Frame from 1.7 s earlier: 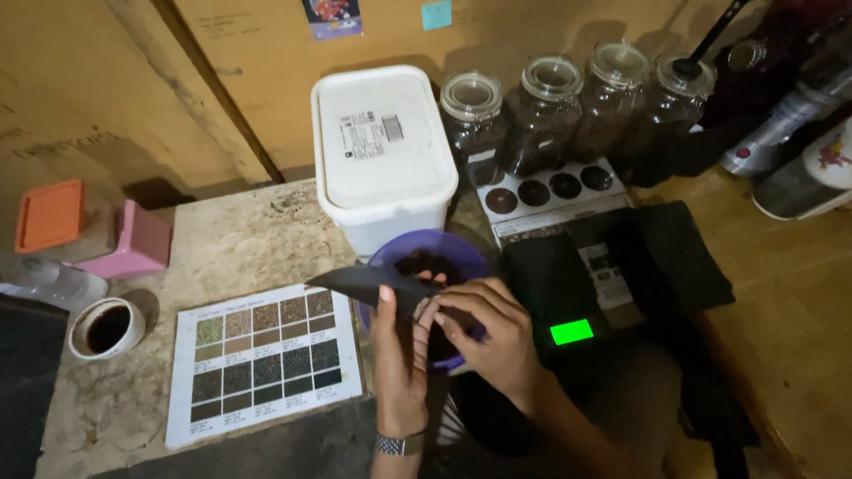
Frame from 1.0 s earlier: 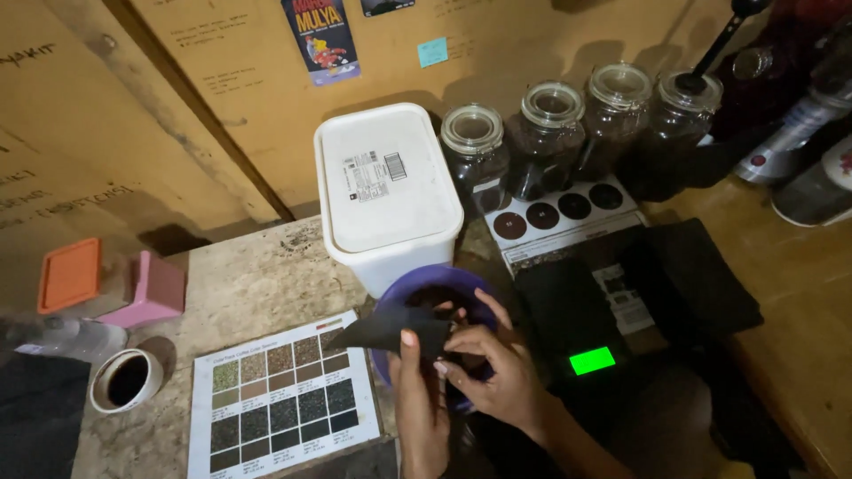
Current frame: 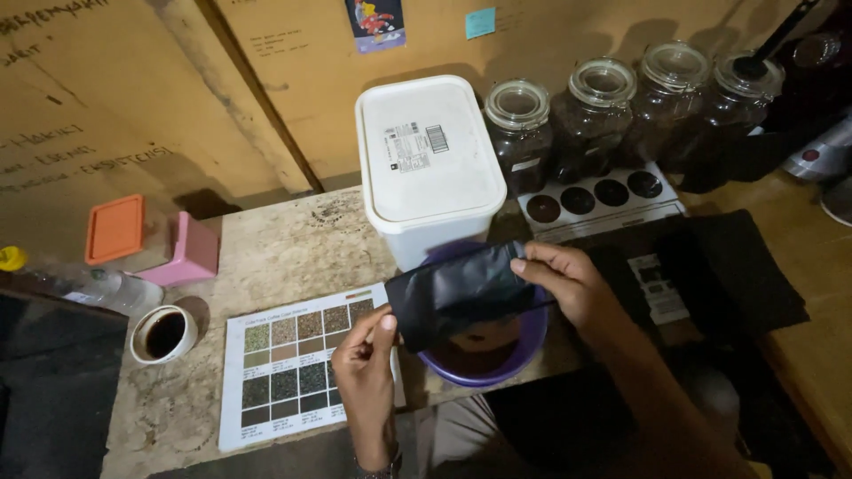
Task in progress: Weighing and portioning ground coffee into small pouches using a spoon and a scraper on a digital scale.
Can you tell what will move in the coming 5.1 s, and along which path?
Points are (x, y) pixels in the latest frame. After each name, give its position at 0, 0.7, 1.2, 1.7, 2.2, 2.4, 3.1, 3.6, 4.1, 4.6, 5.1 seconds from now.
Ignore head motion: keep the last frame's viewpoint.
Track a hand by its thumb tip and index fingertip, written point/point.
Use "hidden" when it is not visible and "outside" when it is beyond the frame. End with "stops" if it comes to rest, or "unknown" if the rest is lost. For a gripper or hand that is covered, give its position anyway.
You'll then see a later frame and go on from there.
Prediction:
black coffee pouch: (461, 293) (464, 304) (461, 304) (464, 310) (416, 292) (398, 285) (390, 280) (385, 281) (378, 282) (384, 294) (394, 300)
metal spoon: hidden hidden hidden hidden hidden hidden (504, 301) (499, 295) (500, 301) (517, 303) (536, 294)
left hand: (388, 320)/(394, 304) (407, 324)/(386, 311) (401, 327)/(406, 326) (394, 333)/(397, 329) (463, 319)/(399, 267) (462, 307)/(355, 282) (446, 289)/(361, 279) (436, 290)/(366, 268) (421, 293)/(367, 271) (422, 305)/(386, 276) (423, 308)/(400, 284)
right hand: (514, 264)/(540, 287) (521, 272)/(521, 297) (520, 290)/(504, 292) (531, 325)/(542, 336) (487, 348)/(476, 323) (521, 322)/(511, 310) (525, 314)/(520, 305) (513, 298)/(510, 296) (521, 300)/(520, 297) (559, 299)/(551, 294) (589, 290)/(584, 285)

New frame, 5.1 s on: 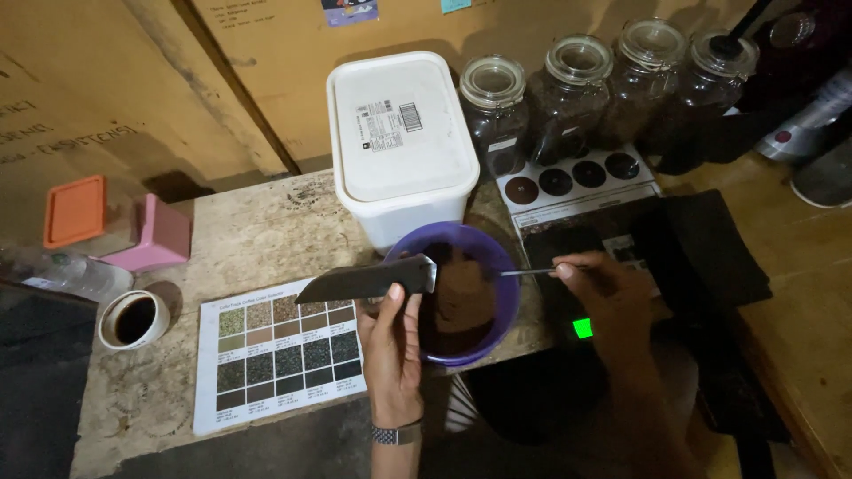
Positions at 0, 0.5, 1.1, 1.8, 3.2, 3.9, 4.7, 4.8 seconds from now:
black coffee pouch: (367, 281) (378, 283) (365, 285) (344, 288) (368, 286) (333, 290) (337, 285) (346, 282)
metal spoon: (510, 273) (497, 275) (479, 272) (453, 301) (480, 277) (482, 292) (480, 282) (492, 285)
left hand: (396, 288)/(374, 264) (411, 295)/(391, 270) (405, 295)/(376, 262) (376, 291)/(351, 267) (408, 292)/(382, 267) (372, 288)/(346, 283) (372, 289)/(347, 267) (381, 289)/(355, 268)
right hand: (561, 269)/(556, 263) (543, 269)/(539, 263) (531, 279)/(525, 266) (462, 302)/(460, 301) (525, 274)/(524, 268) (518, 285)/(522, 283) (518, 290)/(518, 286) (533, 284)/(531, 279)

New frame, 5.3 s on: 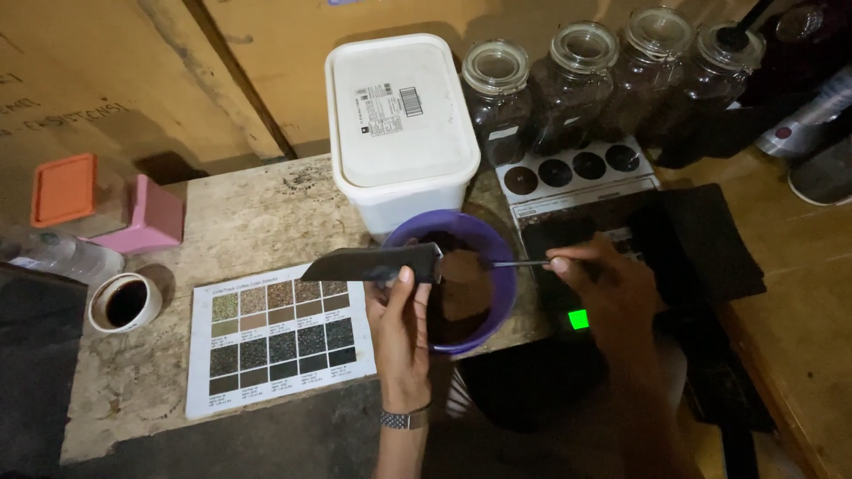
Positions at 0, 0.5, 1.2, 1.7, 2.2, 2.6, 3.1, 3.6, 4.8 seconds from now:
black coffee pouch: (371, 263) (392, 265) (339, 267) (339, 265) (374, 264) (385, 265) (361, 267) (437, 266) (467, 262)
metal spoon: (498, 265) (474, 268) (464, 276) (474, 268) (503, 266) (470, 266) (515, 264) hidden (495, 281)
left hand: (407, 272)/(384, 246) (431, 272)/(401, 244) (368, 267)/(340, 255) (366, 268)/(343, 255) (408, 268)/(369, 253) (422, 268)/(389, 250) (385, 267)/(371, 246) (416, 275)/(455, 256) (444, 284)/(443, 269)
right hand: (555, 261)/(552, 253) (491, 278)/(488, 266) (482, 278)/(481, 274) (506, 282)/(505, 276) (548, 268)/(552, 259) (493, 279)/(495, 269) (542, 266)/(552, 253) (507, 286)/(513, 265) (500, 254)/(501, 255)

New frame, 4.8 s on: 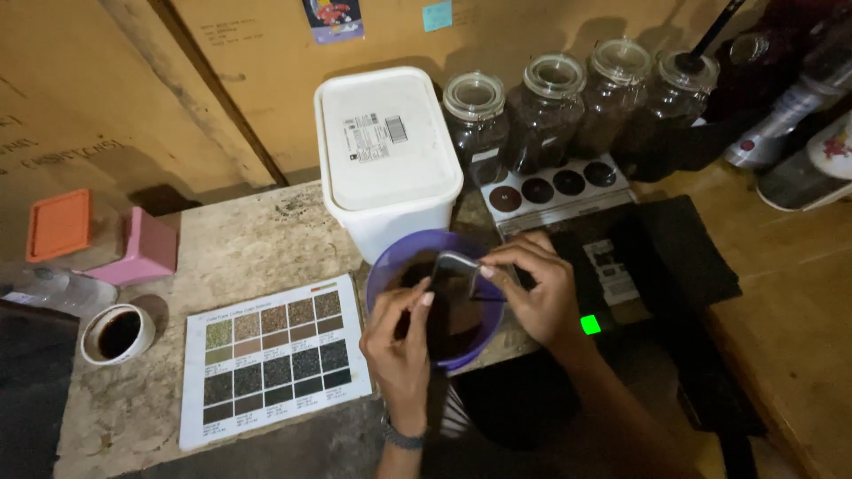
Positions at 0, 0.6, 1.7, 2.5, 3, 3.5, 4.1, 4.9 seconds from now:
black coffee pouch: (453, 277) (583, 236) (573, 256) stops
left hand: (429, 299)/(428, 284) (449, 288)/(429, 267) (469, 288)/(446, 271) (475, 287)/(455, 272) (475, 285)/(453, 270) (475, 286)/(456, 270) (477, 286)/(457, 271) (468, 299)/(451, 277)
right hand: (481, 267)/(483, 268) (640, 228)/(645, 219) (681, 257)/(720, 232) (657, 295)/(703, 258) (652, 290)/(692, 260) (651, 291)/(684, 262) (648, 292)/(682, 263) (657, 274)/(690, 255)

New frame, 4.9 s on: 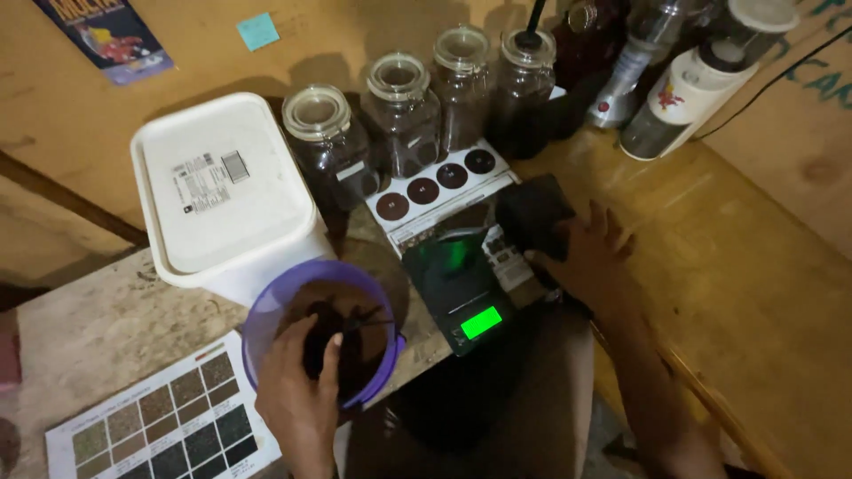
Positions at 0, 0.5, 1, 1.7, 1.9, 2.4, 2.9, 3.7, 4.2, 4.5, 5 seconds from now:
black coffee pouch: (453, 257) (453, 257) (448, 253) (336, 291) (270, 308) (189, 362) (195, 358) (202, 356) (227, 347) (186, 368) (181, 369)
metal spoon: (369, 321) (369, 321) (369, 321) (360, 319) (358, 319) (352, 318) (324, 319) (329, 307) (303, 325) (316, 300) (331, 322)
left hand: (332, 338)/(312, 317) (333, 338)/(314, 315) (330, 338)/(313, 313) (251, 335)/(377, 301) (193, 354)/(281, 288) (174, 389)/(187, 342) (196, 375)/(183, 337) (219, 358)/(194, 349) (228, 349)/(219, 337) (179, 355)/(173, 349) (179, 363)/(159, 350)
right hand: (529, 254)/(557, 228) (513, 246)/(521, 221) (483, 235)/(479, 222) (379, 288)/(375, 283) (323, 326)/(318, 323) (372, 316)/(365, 329) (333, 321)/(342, 326) (351, 316)/(350, 310) (302, 331)/(294, 325) (339, 304)/(331, 295) (344, 317)/(342, 323)

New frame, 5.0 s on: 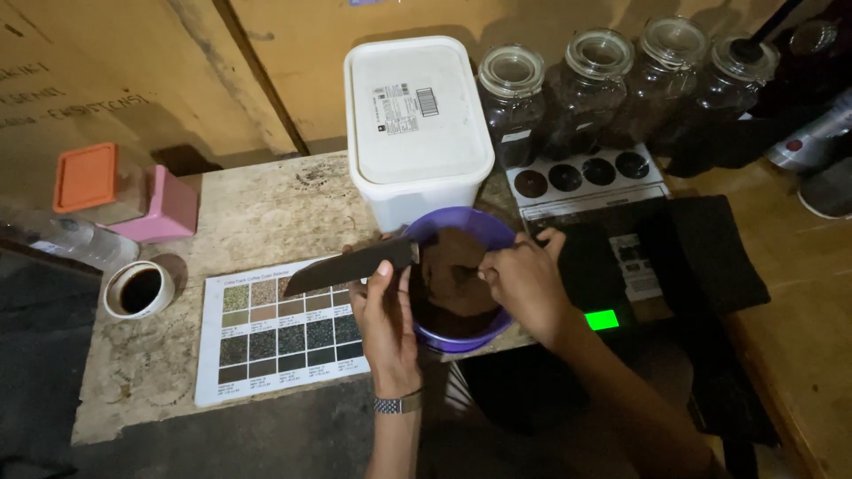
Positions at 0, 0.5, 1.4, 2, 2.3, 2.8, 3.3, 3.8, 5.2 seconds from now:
black coffee pouch: (351, 266) (364, 261) (363, 269) (354, 269) (359, 269) (403, 265) (390, 265) (483, 257) (506, 236)
metal spoon: (467, 273) (497, 258) (490, 246) (465, 268) (491, 258) (485, 257) (507, 255) hidden hidden
left hand: (389, 257)/(358, 243) (408, 258)/(378, 245) (397, 256)/(381, 253) (384, 259)/(364, 253) (398, 259)/(370, 249) (444, 263)/(430, 270) (401, 262)/(402, 244) (428, 263)/(505, 259) (479, 282)/(405, 234)
right hand: (490, 271)/(485, 276) (530, 266)/(536, 259) (528, 256)/(525, 248) (491, 270)/(491, 272) (512, 270)/(517, 266) (497, 263)/(500, 251) (531, 259)/(531, 252) (522, 252)/(521, 244) (564, 219)/(567, 207)

